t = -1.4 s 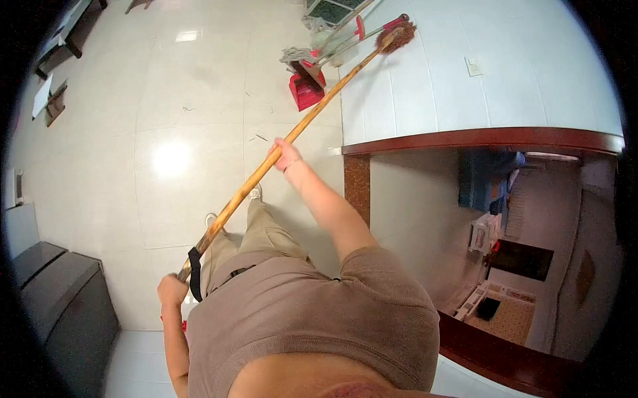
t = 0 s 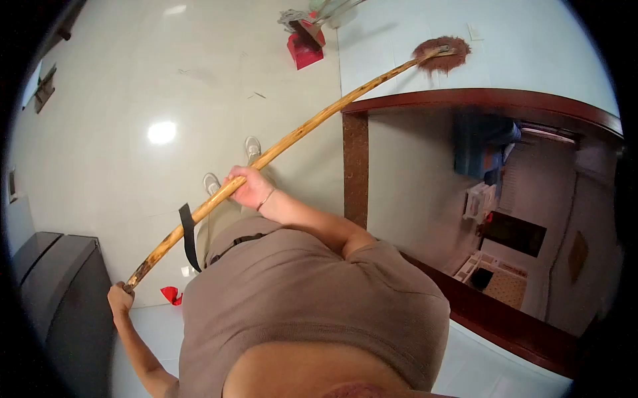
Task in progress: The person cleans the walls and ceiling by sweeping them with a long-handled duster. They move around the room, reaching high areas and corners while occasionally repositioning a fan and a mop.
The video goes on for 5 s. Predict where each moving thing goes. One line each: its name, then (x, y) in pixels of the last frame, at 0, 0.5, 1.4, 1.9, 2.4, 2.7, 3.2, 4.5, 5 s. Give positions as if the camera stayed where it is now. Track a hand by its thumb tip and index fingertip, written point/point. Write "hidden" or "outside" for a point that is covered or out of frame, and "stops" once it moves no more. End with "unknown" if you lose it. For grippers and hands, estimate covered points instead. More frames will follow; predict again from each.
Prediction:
long wooden-handled duster: (271, 154) (273, 165) (260, 155) (297, 51) outside hidden outside outside hidden
left hand: (127, 283)/(124, 285) (123, 275)/(121, 277) (145, 287)/(141, 286) (153, 197)/(150, 197) (154, 92)/(151, 93) (135, 47)/(131, 51) (116, 13)/(113, 16) outside outside
right hand: (235, 164)/(237, 167) (238, 169)/(238, 171) (245, 154)/(246, 156) (259, 55)/(261, 57) outside unknown

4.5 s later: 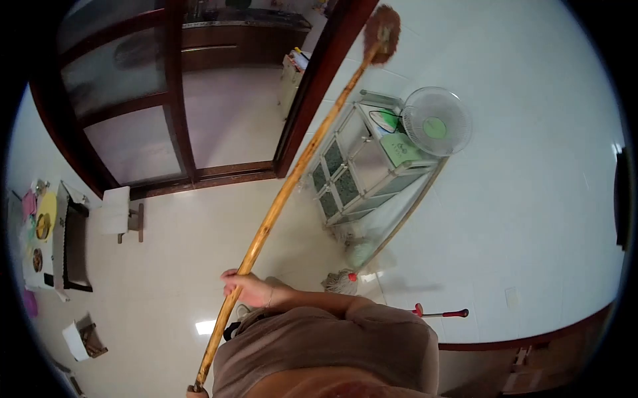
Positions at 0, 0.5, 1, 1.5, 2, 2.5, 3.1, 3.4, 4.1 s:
long wooden-handled duster: (277, 206) (310, 162) (306, 182) (308, 135) (331, 59) (351, 20) (301, 131) (319, 100) (363, 27)
left hand: (203, 387)/(197, 389) (202, 309)/(200, 313) (198, 344)/(196, 348) (209, 330)/(208, 334) (238, 240)/(233, 244) (263, 174)/(257, 177) (205, 335)/(200, 335) unknown
right hand: (227, 275)/(225, 273) (280, 178)/(277, 176) (257, 223)/(256, 221) (246, 207)/(244, 207) (301, 74)/(300, 73) outside (238, 204)/(238, 198) unknown

